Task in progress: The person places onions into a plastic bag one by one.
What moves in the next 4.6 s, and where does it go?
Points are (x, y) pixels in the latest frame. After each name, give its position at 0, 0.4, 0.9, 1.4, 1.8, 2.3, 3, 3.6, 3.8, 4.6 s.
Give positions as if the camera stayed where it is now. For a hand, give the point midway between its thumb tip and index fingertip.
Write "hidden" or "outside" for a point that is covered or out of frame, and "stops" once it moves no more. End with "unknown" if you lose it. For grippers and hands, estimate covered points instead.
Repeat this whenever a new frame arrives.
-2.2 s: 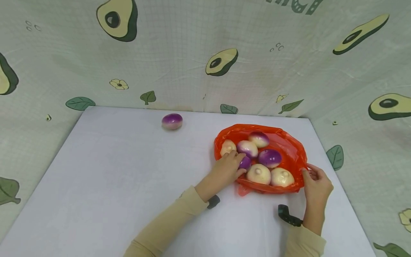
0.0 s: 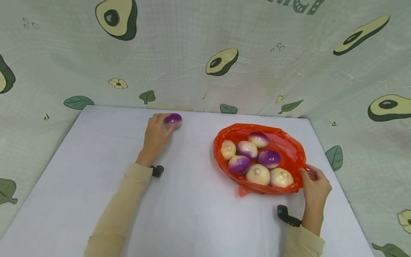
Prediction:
purple and white onion: (172, 121) (172, 121) (172, 121) (171, 121) (175, 127) (179, 133) (187, 131) (214, 128) (228, 133) (277, 156)
left hand: (173, 120) (171, 120) (173, 120) (172, 120) (177, 126) (181, 132) (188, 132) (215, 131) (229, 137) (282, 157)

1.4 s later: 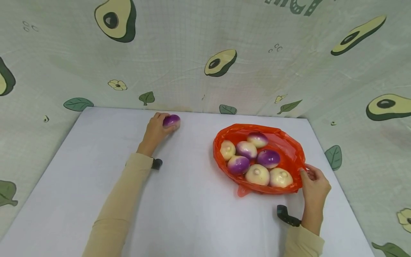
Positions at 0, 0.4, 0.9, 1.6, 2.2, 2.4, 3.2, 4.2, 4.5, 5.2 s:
purple and white onion: (170, 122) (175, 127) (178, 133) (187, 132) (213, 128) (227, 133) (276, 155) (290, 162) (285, 161) (282, 157)
left hand: (172, 121) (177, 127) (180, 132) (188, 132) (214, 132) (228, 137) (280, 157) (297, 164) (292, 167) (284, 183)

